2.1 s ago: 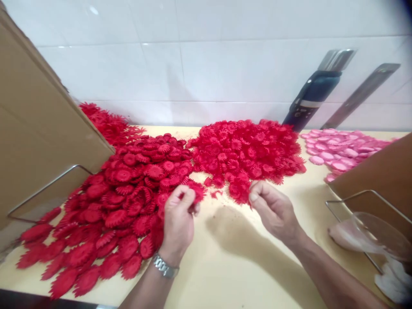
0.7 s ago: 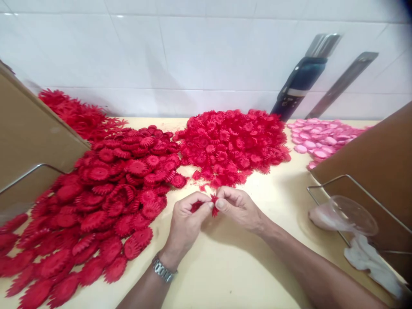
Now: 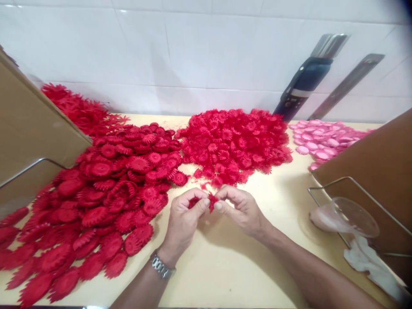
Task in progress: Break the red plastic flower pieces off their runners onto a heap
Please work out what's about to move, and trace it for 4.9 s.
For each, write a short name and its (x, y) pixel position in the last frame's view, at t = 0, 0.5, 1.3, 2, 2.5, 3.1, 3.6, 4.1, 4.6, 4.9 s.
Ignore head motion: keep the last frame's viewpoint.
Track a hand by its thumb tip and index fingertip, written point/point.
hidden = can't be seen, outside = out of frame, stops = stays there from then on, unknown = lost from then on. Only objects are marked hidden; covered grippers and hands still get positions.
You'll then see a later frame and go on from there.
stack of red plastic flower pieces: (209, 202) (185, 182) (207, 194) (197, 201) (206, 199) (202, 201) (206, 202) (209, 203) (209, 202) (205, 201)
left hand: (212, 200)/(210, 205) (190, 185)/(182, 190) (209, 194)/(207, 198) (205, 198)/(211, 193) (210, 198)/(212, 195) (211, 198)/(209, 200) (212, 200)/(211, 196) (214, 198)/(210, 205) (213, 195)/(210, 204) (213, 195)/(212, 198)
right hand: (215, 205)/(218, 208) (232, 193)/(232, 198) (226, 181)/(233, 197) (220, 194)/(221, 200) (215, 199)/(219, 206) (214, 200)/(212, 208) (217, 197)/(224, 210) (219, 197)/(220, 209) (216, 199)/(215, 202) (218, 195)/(217, 202)

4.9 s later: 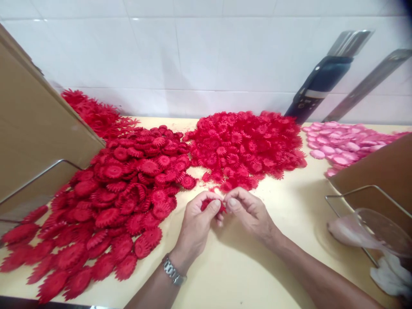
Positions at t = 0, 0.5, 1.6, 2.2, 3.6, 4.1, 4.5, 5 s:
stack of red plastic flower pieces: (215, 206) (217, 204) (222, 218) (223, 208) hidden hidden hidden hidden
stack of red plastic flower pieces: hidden hidden hidden hidden (216, 186) (210, 210) (210, 219) (226, 218)
left hand: (223, 201)/(222, 203) (228, 205)/(225, 205) (222, 202)/(216, 222) (224, 209)/(221, 220) (226, 186)/(225, 190) (221, 212)/(219, 201) (221, 215)/(218, 222) (233, 198)/(224, 221)
right hand: (229, 201)/(227, 208) (225, 206)/(226, 211) (223, 215)/(228, 217) (229, 208)/(233, 214) (254, 177)/(249, 176) (251, 185)/(246, 189) (236, 203)/(231, 210) (231, 215)/(231, 211)

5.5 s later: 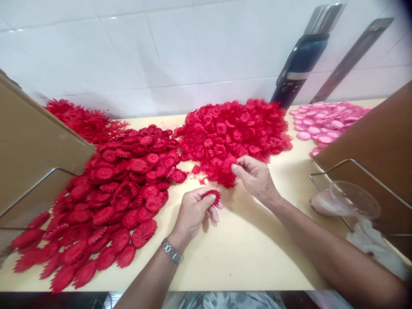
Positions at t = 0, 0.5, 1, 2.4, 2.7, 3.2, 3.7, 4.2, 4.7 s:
left hand: (220, 195)/(219, 200) (216, 191)/(210, 203) (213, 186)/(209, 207) (212, 187)/(208, 206) (209, 185)/(208, 213) (220, 196)/(219, 200) (211, 187)/(206, 204) (219, 194)/(215, 208) (223, 200)/(220, 211)
right hand: (233, 168)/(232, 173) (224, 177)/(220, 178) (212, 199)/(215, 195) (215, 192)/(218, 194) (215, 196)/(217, 200) (233, 167)/(228, 165) (217, 188)/(216, 191) (220, 192)/(222, 199) (239, 163)/(238, 170)

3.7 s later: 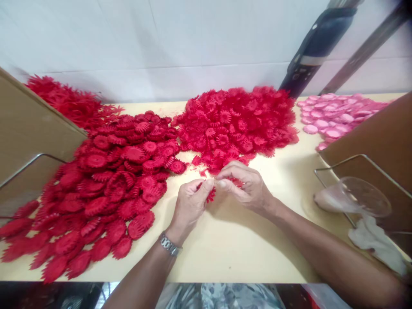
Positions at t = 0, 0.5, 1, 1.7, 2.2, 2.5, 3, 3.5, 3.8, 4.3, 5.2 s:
stack of red plastic flower pieces: (210, 192) (213, 188) (219, 193) (209, 185) (213, 188) (219, 192) (213, 191) (210, 190) (208, 189) (208, 182) (207, 191)
left hand: (212, 179)/(207, 197) (221, 186)/(216, 201) (225, 193)/(221, 205) (220, 185)/(215, 179) (211, 177)/(218, 180) (215, 177)/(231, 183) (215, 183)/(220, 184) (220, 185)/(218, 190) (212, 178)/(209, 193) (215, 183)/(213, 190) (211, 179)/(204, 196)
right hand: (219, 181)/(218, 184) (222, 185)/(223, 192) (243, 155)/(242, 162) (353, 200)/(353, 192) (364, 204)/(361, 198) (242, 210)/(232, 195) (227, 208)/(217, 196) (229, 196)/(219, 187) (222, 182)/(216, 185) (218, 173)/(219, 183) (210, 185)/(212, 184)

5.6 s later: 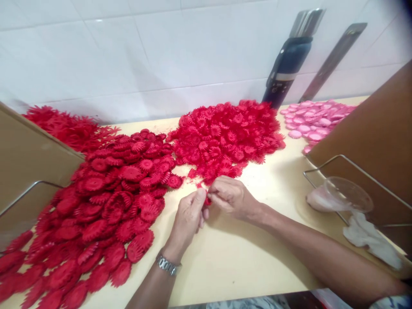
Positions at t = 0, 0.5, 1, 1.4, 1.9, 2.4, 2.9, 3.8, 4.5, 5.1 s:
left hand: (204, 190)/(207, 210) (212, 198)/(211, 207) (213, 197)/(211, 196) (201, 192)/(199, 204) (202, 191)/(203, 209) (205, 196)/(204, 208) (206, 196)/(209, 200) (210, 195)/(208, 201) (204, 192)/(198, 209) (211, 196)/(208, 210)
right hand: (211, 194)/(212, 201) (229, 167)/(225, 169) (210, 190)/(214, 195) (211, 190)/(206, 191) (209, 198)/(212, 205) (232, 169)/(231, 178) (210, 192)/(210, 198) (211, 190)/(215, 199) (209, 194)/(210, 198) (219, 191)/(223, 197)

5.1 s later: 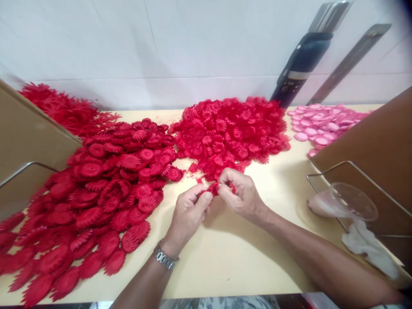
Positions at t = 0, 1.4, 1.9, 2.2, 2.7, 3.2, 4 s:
stack of red plastic flower pieces: (210, 191) (210, 191) (211, 194) (217, 192) (220, 199) (210, 189) (207, 188)
left hand: (213, 192)/(209, 205) (216, 192)/(212, 207) (213, 194)/(211, 208) (216, 195)/(212, 210) (216, 200)/(207, 218) (209, 189)/(210, 200) (210, 189)/(207, 195)
right hand: (222, 186)/(226, 193) (214, 185)/(224, 198) (213, 191)/(211, 193) (221, 180)/(221, 189) (236, 163)/(233, 171) (211, 189)/(214, 194) (211, 187)/(211, 186)

